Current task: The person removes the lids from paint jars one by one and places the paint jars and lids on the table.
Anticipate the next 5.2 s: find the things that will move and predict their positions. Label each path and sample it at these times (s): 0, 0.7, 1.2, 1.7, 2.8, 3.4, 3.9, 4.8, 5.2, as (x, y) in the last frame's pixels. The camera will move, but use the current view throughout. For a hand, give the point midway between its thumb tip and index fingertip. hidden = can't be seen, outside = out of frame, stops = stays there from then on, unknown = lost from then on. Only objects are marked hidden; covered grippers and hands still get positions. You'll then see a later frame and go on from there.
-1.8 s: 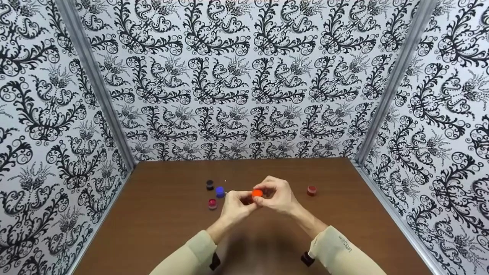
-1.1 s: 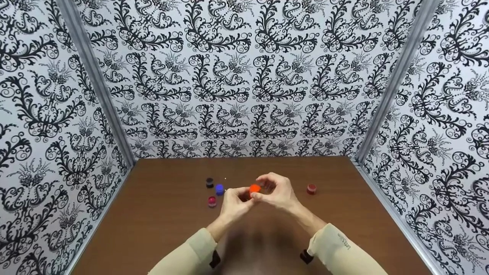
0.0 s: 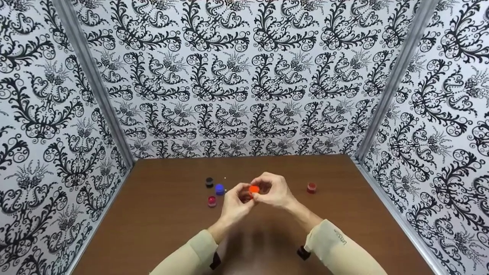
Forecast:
orange jar lid: (254, 189) (255, 187) (254, 189) (254, 199) (250, 211) (249, 213) stops
orange paint jar: (252, 193) (252, 192) (247, 187) (244, 186) (242, 190) (243, 193) stops
left hand: (259, 196) (258, 196) (251, 191) (249, 190) (246, 193) (247, 198) (246, 201) (244, 200) (242, 195)
right hand: (253, 192) (254, 191) (253, 193) (254, 203) (251, 215) (249, 217) (248, 217) (249, 216) (253, 206)

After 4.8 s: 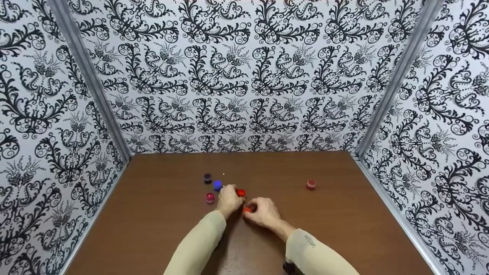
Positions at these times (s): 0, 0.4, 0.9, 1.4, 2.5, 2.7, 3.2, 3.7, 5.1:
blue paint jar with lid: (218, 186) (218, 186) (218, 186) (218, 186) (218, 184) (219, 184) (220, 182) (225, 179) (256, 181)
left hand: (243, 197) (241, 192) (228, 183) (220, 182) (219, 189) (219, 189) (222, 185) (230, 183) (260, 185)
right hand: (248, 213) (252, 203) (248, 192) (243, 184) (234, 182) (234, 184) (233, 183) (234, 180) (254, 182)

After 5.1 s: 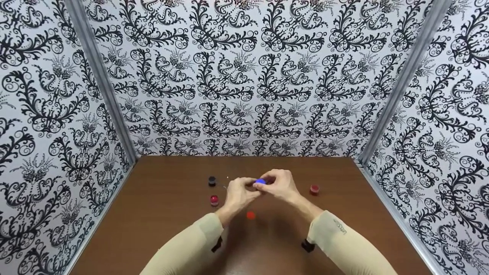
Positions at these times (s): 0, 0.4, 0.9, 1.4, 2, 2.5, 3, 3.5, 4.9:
blue paint jar with lid: (260, 183) (261, 186) (261, 187) (262, 188) (264, 188) (266, 189) (268, 190) stops
left hand: (264, 188) (266, 191) (265, 193) (268, 194) (268, 194) (271, 195) (274, 195) stops
right hand: (258, 185) (260, 188) (259, 190) (261, 190) (263, 189) (266, 192) (269, 192) stops

